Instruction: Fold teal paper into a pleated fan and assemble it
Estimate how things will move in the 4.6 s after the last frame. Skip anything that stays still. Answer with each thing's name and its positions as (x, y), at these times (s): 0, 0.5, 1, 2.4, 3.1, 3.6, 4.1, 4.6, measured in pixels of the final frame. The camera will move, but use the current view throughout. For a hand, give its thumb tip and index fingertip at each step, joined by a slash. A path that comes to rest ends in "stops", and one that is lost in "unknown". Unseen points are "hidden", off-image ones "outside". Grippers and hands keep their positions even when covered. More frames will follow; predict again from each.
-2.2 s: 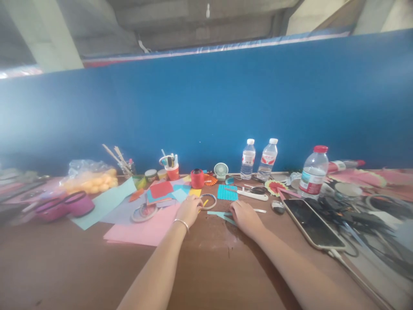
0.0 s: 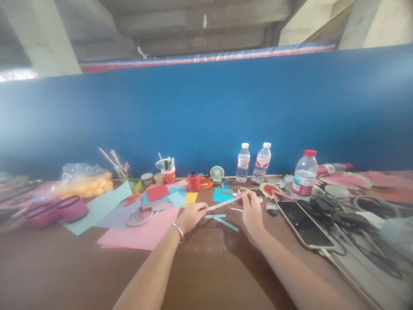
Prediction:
thin white tape roll: (201, 212) (204, 198) (208, 204) (209, 212) (208, 213) (194, 194) (178, 200) (180, 206)
light teal paper strip: (215, 216) (215, 216) (215, 216) hidden hidden (208, 222) (215, 217) (215, 219)
white tape backing strip: (225, 202) (229, 198) (218, 207) (219, 212) (218, 213) (219, 208) (220, 215) (227, 211)
left hand: (207, 210)/(207, 217) (203, 204)/(204, 210) (212, 211)/(214, 216) (214, 214)/(217, 216) (215, 214)/(217, 216) (199, 199)/(201, 199) (193, 208)/(194, 203) (206, 218)/(209, 221)
right hand: (245, 195)/(244, 197) (250, 196)/(250, 188) (222, 210)/(218, 203) (221, 214)/(219, 215) (222, 214)/(220, 216) (224, 214)/(219, 210) (229, 215)/(222, 201) (237, 213)/(231, 201)

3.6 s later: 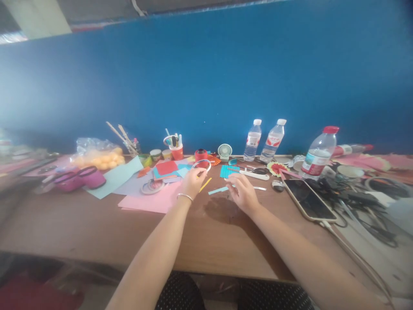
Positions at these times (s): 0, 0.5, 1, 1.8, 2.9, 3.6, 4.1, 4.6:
thin white tape roll: (202, 167) (186, 172) (189, 178) stops
light teal paper strip: (218, 190) (222, 188) (221, 191) (220, 194) (223, 183) stops
white tape backing strip: (226, 181) (226, 188) (232, 185) (237, 184) (236, 181) hidden hidden hidden
left hand: (206, 173)/(208, 173) (200, 181)/(201, 177) (212, 190)/(214, 193) (215, 194)/(216, 195) (215, 180)/(213, 179) (223, 183)/(222, 181) (225, 186)/(225, 183) (226, 187)/(225, 184)
right hand: (231, 186)/(226, 182) (234, 189)/(228, 176) (242, 187)/(237, 176) (230, 193)/(221, 182) (236, 179)/(233, 176) (226, 185)/(227, 185) (228, 185)/(228, 187) (227, 185)/(228, 188)

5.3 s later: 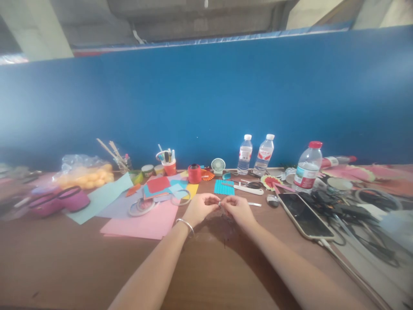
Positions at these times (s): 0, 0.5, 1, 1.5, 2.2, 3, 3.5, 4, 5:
left hand: (219, 207)/(220, 202) (215, 205)/(221, 203) (215, 202)/(219, 199) (215, 203)/(216, 197) (209, 201)/(210, 195) (209, 200)/(209, 193) stops

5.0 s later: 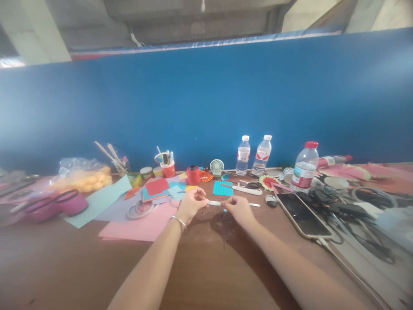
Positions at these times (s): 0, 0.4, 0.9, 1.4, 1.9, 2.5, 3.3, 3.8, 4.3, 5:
light teal paper strip: (214, 203) (213, 205) (215, 205) (217, 206) (215, 194) (226, 198) (224, 201) stops
white tape backing strip: (214, 203) (214, 205) (216, 205) (218, 206) (216, 193) (228, 197) (225, 201) stops
left hand: (209, 201)/(205, 196) (207, 202)/(208, 198) (211, 206)/(210, 207) (213, 207)/(213, 210) (209, 197)/(209, 200) (219, 203)/(218, 207) (247, 220)/(256, 216) unknown
right hand: (224, 202)/(227, 208) (224, 204)/(227, 208) (222, 205)/(224, 208) (223, 204)/(226, 207) (233, 194)/(230, 197) (223, 201)/(221, 202) (235, 193)/(235, 198) (234, 195)/(235, 197) unknown

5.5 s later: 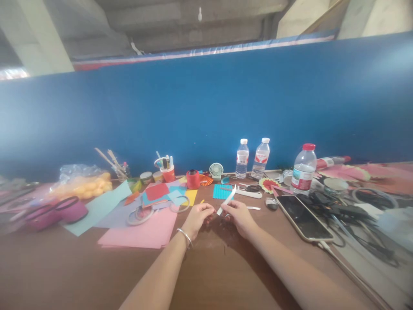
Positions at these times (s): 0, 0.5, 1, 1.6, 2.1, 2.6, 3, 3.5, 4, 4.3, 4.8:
light teal paper strip: (226, 202) (224, 199) (216, 197) (211, 195) (219, 201) (209, 199) (207, 197) (214, 202) (216, 205) (218, 205) (222, 206)
white tape backing strip: (227, 201) (225, 198) (216, 196) (211, 195) (243, 193) (248, 194) (247, 194) (247, 194) (247, 194) (247, 194) hidden
left hand: (213, 210)/(215, 214) (215, 215)/(215, 218) (214, 209)/(215, 213) (214, 214)/(215, 218) (205, 209)/(204, 210) (195, 205)/(195, 206) (194, 204)/(194, 205) (203, 210)/(202, 210) (205, 213)/(204, 212) (206, 214)/(204, 214) (201, 205)/(204, 209)
right hand: (223, 205)/(223, 209) (224, 204)/(224, 208) (222, 210)/(217, 212) (223, 214)/(220, 216) (253, 193)/(252, 195) (263, 189)/(262, 188) (225, 203)/(223, 206) (232, 196)/(229, 197) stops

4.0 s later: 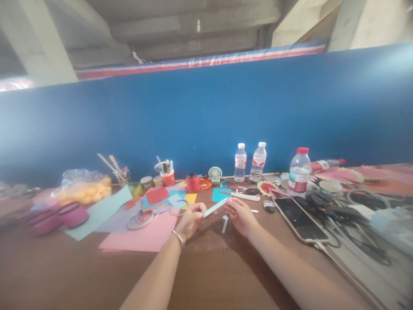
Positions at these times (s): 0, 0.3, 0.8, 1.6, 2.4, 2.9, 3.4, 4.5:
light teal paper strip: (216, 208) (217, 208) (221, 209) (208, 223) (209, 225) (218, 211) (218, 213) (208, 223)
thin yellow paper stick: hidden hidden (200, 207) (213, 210) hidden hidden hidden hidden
left hand: (204, 215)/(203, 215) (205, 217)/(204, 217) (200, 208)/(204, 212) (214, 211)/(214, 214) (212, 208)/(216, 211) (214, 212)/(218, 211) (217, 214)/(219, 216) (215, 213)/(215, 210)
right hand: (230, 201)/(230, 200) (231, 200)/(231, 200) (229, 202)/(230, 199) (220, 210)/(219, 209) (221, 215)/(215, 212) (222, 207)/(221, 210) (222, 213)/(222, 216) (221, 213)/(217, 212)

